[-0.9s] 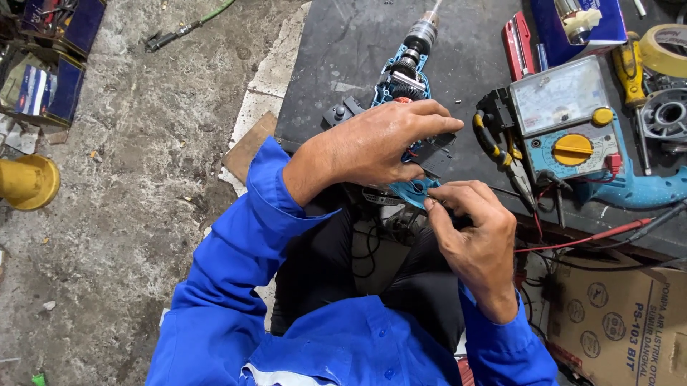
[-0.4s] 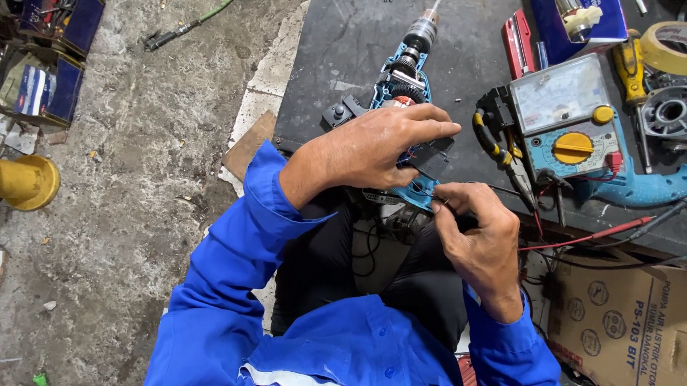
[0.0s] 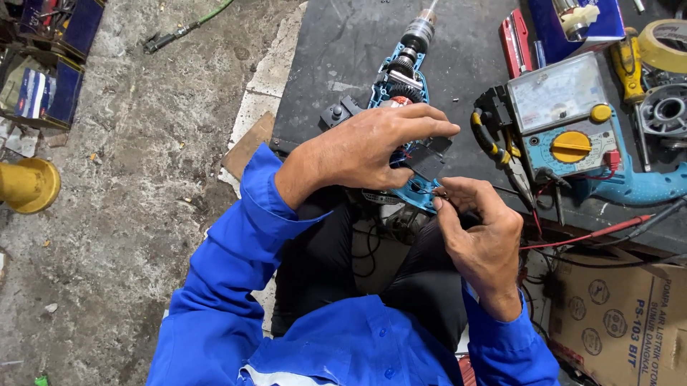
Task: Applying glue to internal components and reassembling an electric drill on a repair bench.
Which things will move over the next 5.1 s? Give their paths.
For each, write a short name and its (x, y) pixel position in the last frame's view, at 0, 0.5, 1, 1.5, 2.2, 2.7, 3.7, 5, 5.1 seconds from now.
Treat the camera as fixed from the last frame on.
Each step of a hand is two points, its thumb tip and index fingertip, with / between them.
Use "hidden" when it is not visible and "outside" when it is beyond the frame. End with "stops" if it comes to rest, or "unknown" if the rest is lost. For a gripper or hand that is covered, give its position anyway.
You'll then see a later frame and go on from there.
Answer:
black trigger switch: (428, 159) (429, 159) (427, 158) (426, 159) (430, 167) (425, 168) (416, 168) (411, 163) (411, 162)
left hand: (402, 169)/(458, 131) (399, 171)/(458, 133) (400, 173)/(459, 138) (403, 174)/(455, 139) (415, 186)/(452, 139) (409, 181)/(459, 139) (426, 185)/(446, 138) (421, 180)/(425, 158) (420, 181)/(425, 159)
right hand: (440, 200)/(442, 182) (441, 198)/(441, 182) (438, 198)/(437, 189) (446, 199)/(440, 190) (448, 188)/(445, 182) (443, 189)/(440, 182) (445, 189)/(441, 184) (445, 191)/(430, 186) (448, 195)/(432, 183)

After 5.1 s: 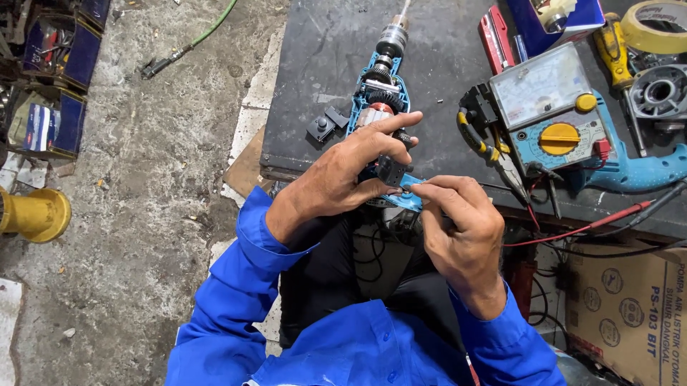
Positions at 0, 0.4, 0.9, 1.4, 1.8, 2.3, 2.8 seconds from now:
thin black wire: (406, 190) (401, 194) (400, 191) (404, 190) (405, 190) (406, 191) (469, 185)
left hand: (402, 186)/(404, 165) (402, 186)/(400, 167) (400, 188)/(393, 167) (398, 186)/(389, 166) (398, 187)/(391, 165) (397, 189)/(391, 162) (407, 187)/(411, 157)
right hand: (433, 198)/(415, 188) (406, 196)/(407, 191) (407, 195)/(406, 194) (413, 196)/(416, 191) (413, 195)/(414, 190) (416, 195)/(418, 190) (489, 200)/(497, 189)

